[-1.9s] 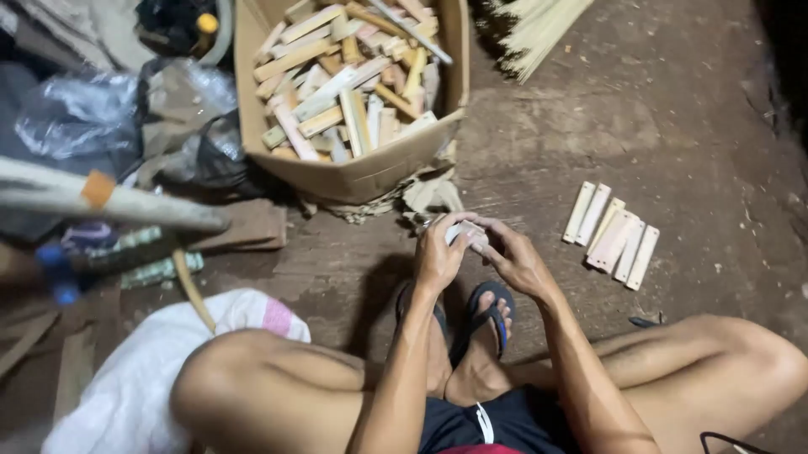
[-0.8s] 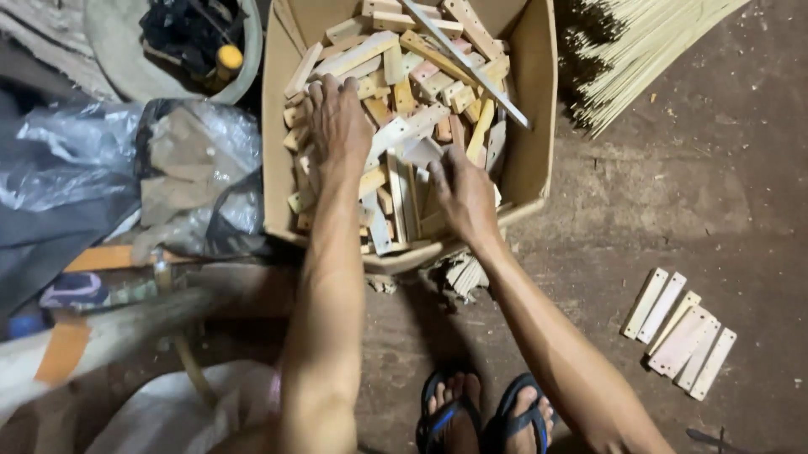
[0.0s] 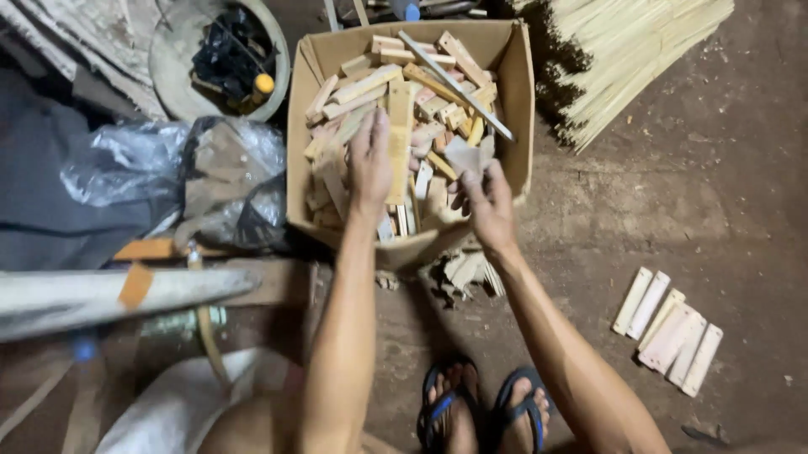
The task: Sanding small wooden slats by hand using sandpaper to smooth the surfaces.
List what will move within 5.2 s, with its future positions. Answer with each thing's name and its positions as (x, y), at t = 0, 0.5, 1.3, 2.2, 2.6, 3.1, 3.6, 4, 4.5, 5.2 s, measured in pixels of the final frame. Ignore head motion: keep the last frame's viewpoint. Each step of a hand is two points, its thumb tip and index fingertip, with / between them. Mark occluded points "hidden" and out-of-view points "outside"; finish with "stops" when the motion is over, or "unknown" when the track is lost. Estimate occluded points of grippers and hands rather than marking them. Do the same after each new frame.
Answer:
yellowish wooden slat with holes: (398, 141) (566, 347) (607, 381) (552, 377) (568, 366) (616, 370) (614, 394) (616, 373) (629, 403) outside
small gray piece of sandpaper: (466, 156) (614, 308) (655, 384) (556, 339) (582, 333) (625, 320) (637, 309) (579, 376) (675, 313) (641, 331)
left hand: (378, 112)/(399, 111) (554, 311)/(551, 274) (572, 351)/(579, 322) (527, 351)/(547, 348) (539, 343)/(555, 329) (584, 335)/(599, 320) (586, 350)/(611, 334) (564, 342)/(589, 322) (588, 364)/(611, 341) outside/(624, 338)
right hand: (471, 171)/(469, 172) (611, 326)/(608, 316) (657, 403)/(673, 364) (552, 384)/(553, 341) (575, 384)/(578, 329) (623, 361)/(622, 323) (634, 344)/(632, 319) (588, 411)/(574, 380) (682, 340)/(665, 303) (650, 369)/(635, 329)

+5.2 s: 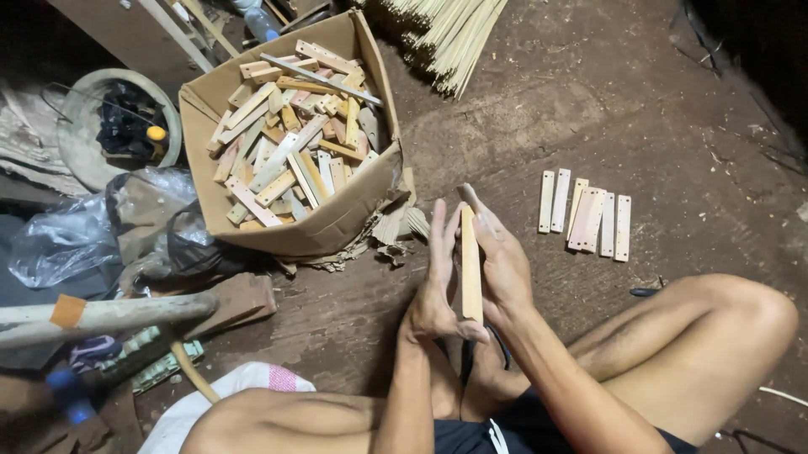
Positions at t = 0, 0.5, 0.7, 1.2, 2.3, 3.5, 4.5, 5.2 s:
yellowish wooden slat with holes: (470, 262) (419, 258) (425, 257) (416, 259) (428, 242) (421, 248) (425, 236) (413, 251)
small gray piece of sandpaper: (468, 195) (408, 249) (425, 226) (407, 240) (394, 272) (402, 249) (392, 264) (403, 244)
left hand: (492, 351)/(440, 200) (386, 316)/(407, 208) (395, 298)/(413, 213) (385, 307)/(394, 213) (389, 300)/(408, 201) (407, 301)/(414, 193) (396, 291)/(397, 202) (373, 311)/(404, 202)
right hand: (479, 219)/(471, 199) (436, 291)/(409, 260) (454, 260)/(428, 231) (434, 288)/(411, 251) (425, 317)/(397, 281) (430, 286)/(403, 257) (431, 304)/(400, 273) (428, 274)/(405, 249)

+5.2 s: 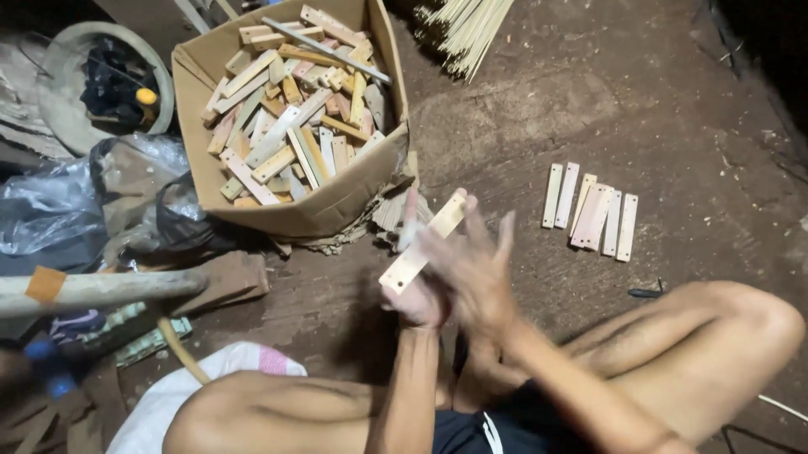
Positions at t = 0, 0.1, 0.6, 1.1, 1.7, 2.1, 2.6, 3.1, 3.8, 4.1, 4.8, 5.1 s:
yellowish wooden slat with holes: (423, 243) (432, 252) (428, 234) (426, 253) (433, 249) (435, 243) (432, 244) (439, 235) (458, 243) (474, 241) (462, 244) (456, 245)
small gray piece of sandpaper: (410, 235) (447, 188) (397, 258) (452, 191) (451, 188) (412, 239) (449, 182) (398, 265) (449, 229) (446, 246) (436, 250) (460, 195)
left hand: (380, 306)/(414, 190) (400, 314)/(416, 191) (394, 293)/(419, 186) (382, 313)/(415, 186) (405, 312)/(417, 188) (403, 317)/(417, 185) (408, 322)/(416, 193) (408, 298)/(418, 178) (491, 334)/(415, 179) (500, 328)/(439, 181) (496, 325)/(417, 186) (455, 337)/(421, 195)
right hand: (436, 268)/(413, 240) (480, 235)/(448, 193) (428, 288)/(395, 264) (481, 238)/(451, 199) (476, 235)/(453, 195) (484, 224)/(456, 187) (476, 223)/(449, 184) (436, 313)/(398, 280) (493, 220)/(457, 231) (477, 231)/(458, 242) (477, 222)/(451, 246) (490, 229)/(470, 197)

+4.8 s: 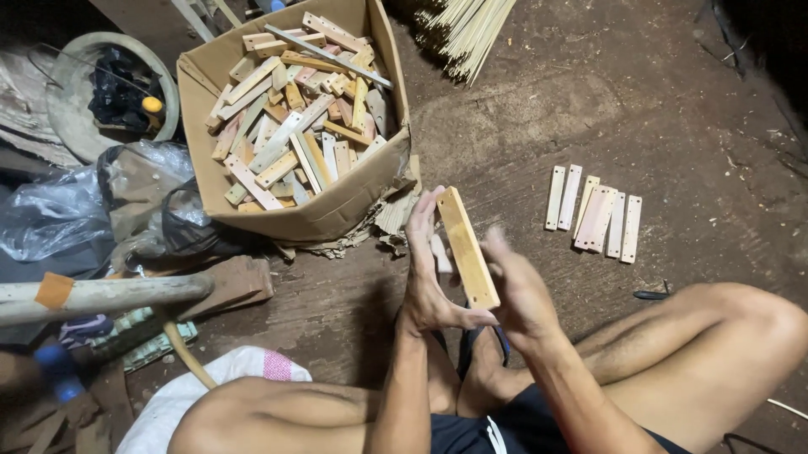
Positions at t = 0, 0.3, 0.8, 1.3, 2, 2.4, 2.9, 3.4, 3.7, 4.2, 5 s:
yellowish wooden slat with holes: (466, 248) (460, 249) (442, 240) (444, 258) (436, 245) (442, 243) (431, 245) (430, 255) (432, 258) (433, 247) (421, 263)
small gray piece of sandpaper: (441, 253) (464, 199) (409, 285) (442, 203) (417, 252) (428, 243) (417, 246) (439, 206) (437, 204) (401, 270) (442, 205)
left hand: (500, 329)/(422, 190) (459, 341)/(426, 199) (430, 286)/(417, 203) (425, 321)/(415, 198) (405, 308)/(404, 194) (416, 302)/(413, 195) (408, 293)/(392, 202) (408, 305)/(378, 207) (411, 318)/(380, 209) (395, 304)/(382, 209) (392, 320)/(375, 201)
right hand: (482, 226)/(455, 250) (495, 233)/(474, 201) (447, 305)/(409, 283) (473, 231)/(449, 203) (431, 269)/(415, 253) (438, 258)/(429, 244) (424, 267)/(415, 245) (464, 228)/(445, 205) (461, 228)/(441, 203) (437, 290)/(408, 269) (470, 244)/(448, 211)

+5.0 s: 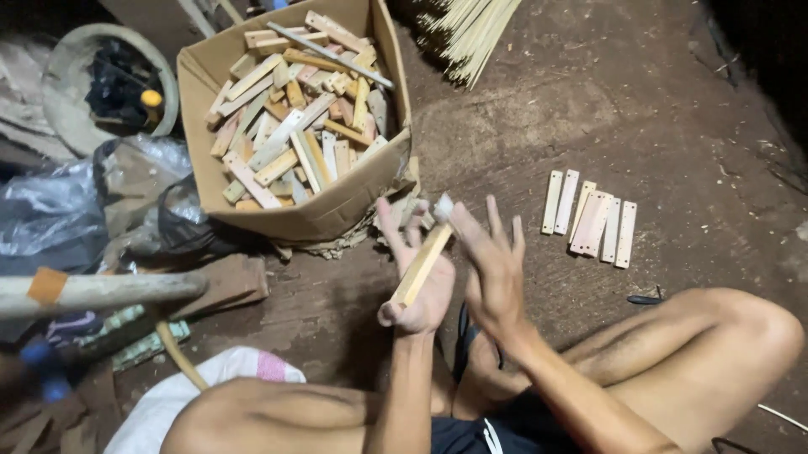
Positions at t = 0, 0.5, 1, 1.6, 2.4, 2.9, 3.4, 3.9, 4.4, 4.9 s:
yellowish wooden slat with holes: (422, 265) (427, 262) (428, 249) (437, 244) (432, 263) (426, 253) (427, 260) (454, 261) (461, 262) (441, 262)
small gray piece of sandpaper: (443, 208) (431, 229) (402, 264) (399, 272) (445, 210) (411, 263) (460, 204) (478, 263) (441, 278) (435, 209)
left hand: (392, 321)/(376, 203) (400, 312)/(390, 205) (394, 311)/(384, 202) (399, 308)/(390, 200) (407, 310)/(386, 205) (394, 296)/(383, 199) (390, 308)/(380, 205) (487, 344)/(406, 198) (489, 348)/(410, 197) (451, 342)/(401, 201)
right hand: (470, 247)/(448, 214) (471, 257)/(444, 230) (435, 300)/(409, 269) (424, 292)/(413, 271) (465, 229)/(449, 209) (439, 295)/(417, 265) (480, 221)/(468, 211) (475, 244)/(454, 243) (460, 251)/(450, 257) (461, 252)/(432, 219)

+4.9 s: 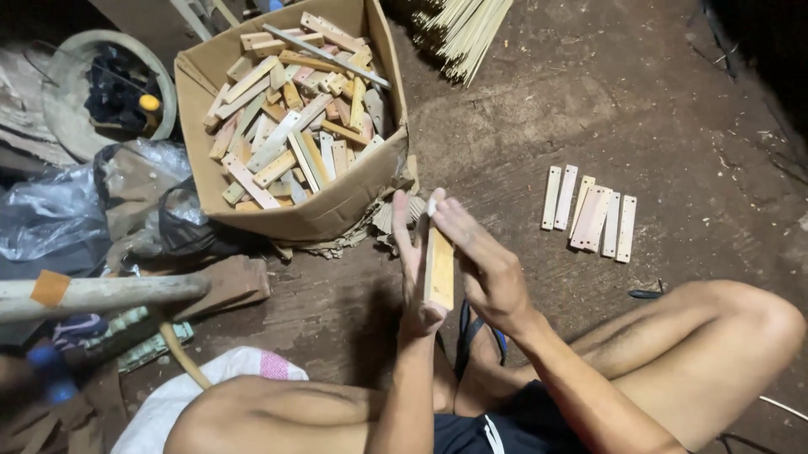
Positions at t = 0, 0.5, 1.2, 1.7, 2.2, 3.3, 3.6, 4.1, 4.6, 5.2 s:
yellowish wooden slat with holes: (439, 259) (420, 252) (428, 246) (435, 251) (432, 250) (426, 241) (427, 250) (430, 248) (417, 246) (423, 250)
small gray piece of sandpaper: (433, 206) (428, 208) (418, 234) (442, 205) (419, 241) (412, 231) (426, 213) (438, 196) (437, 207) (442, 209)
left hand: (450, 338)/(399, 198) (386, 292)/(417, 194) (416, 261)/(414, 221) (417, 278)/(412, 200) (389, 264)/(397, 212) (393, 278)/(397, 197) (406, 280)/(399, 200) (408, 275)/(403, 194) (387, 275)/(395, 198) (388, 279)/(403, 196)
right hand: (460, 247)/(431, 215) (453, 239)/(428, 211) (440, 276)/(418, 240) (437, 285)/(416, 254) (435, 264)/(415, 231) (430, 263)/(412, 234) (458, 235)/(440, 202) (463, 230)/(440, 193) (456, 254)/(430, 220) (475, 242)/(446, 212)

